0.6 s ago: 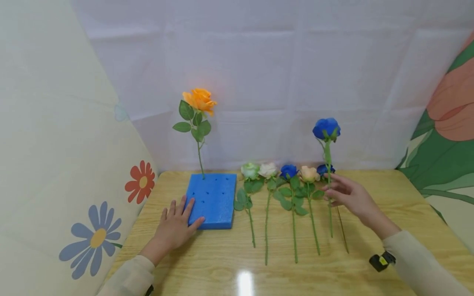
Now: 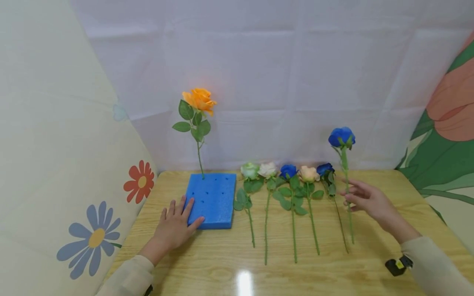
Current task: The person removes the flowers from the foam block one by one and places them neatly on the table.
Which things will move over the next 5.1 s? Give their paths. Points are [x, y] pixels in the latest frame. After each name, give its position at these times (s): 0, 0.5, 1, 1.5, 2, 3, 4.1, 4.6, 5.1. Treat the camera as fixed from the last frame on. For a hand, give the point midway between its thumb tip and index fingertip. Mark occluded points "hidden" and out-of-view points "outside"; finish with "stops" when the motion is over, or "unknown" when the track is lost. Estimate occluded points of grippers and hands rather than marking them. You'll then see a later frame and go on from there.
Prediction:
bright blue rose: [346, 173] [355, 180] [360, 188] [355, 193] [352, 198] [346, 196] stops
right hand: [327, 185] [335, 190] [339, 195] [337, 198] [335, 203] [334, 192] [283, 171] [271, 168] [256, 165]

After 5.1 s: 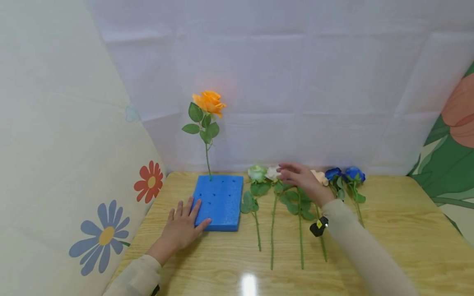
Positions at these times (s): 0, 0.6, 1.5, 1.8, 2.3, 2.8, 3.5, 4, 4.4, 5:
orange rose: [206, 132] [206, 132] [206, 132] [206, 132] [206, 132] [206, 132] [207, 134] [209, 124] [218, 122] [238, 120]
right hand: [264, 168] [248, 166] [228, 161] [220, 159] [204, 160] [195, 157] [190, 158] [191, 151] [200, 150] [221, 151]

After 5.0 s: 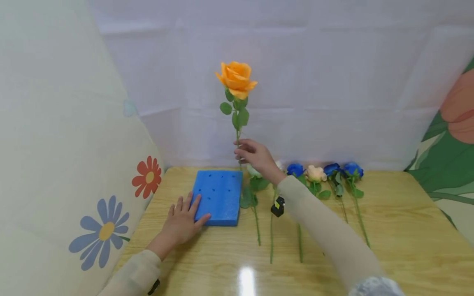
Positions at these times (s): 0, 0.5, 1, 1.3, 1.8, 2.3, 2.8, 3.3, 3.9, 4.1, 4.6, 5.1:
orange rose: [238, 115] [262, 120] [283, 128] [296, 132] [314, 138] [331, 144] [351, 151] [367, 158] [379, 169] [381, 174] [384, 183] [384, 192]
right hand: [220, 147] [244, 151] [262, 158] [274, 162] [291, 166] [307, 173] [326, 178] [342, 182] [358, 190] [362, 193] [367, 199] [367, 205]

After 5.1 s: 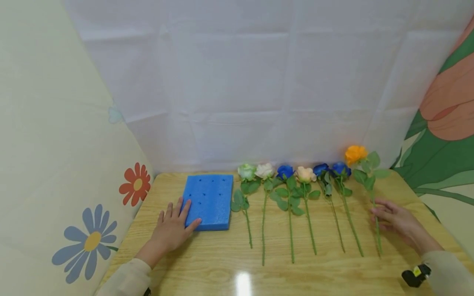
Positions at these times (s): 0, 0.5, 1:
orange rose: [371, 190] [373, 195] [373, 199]

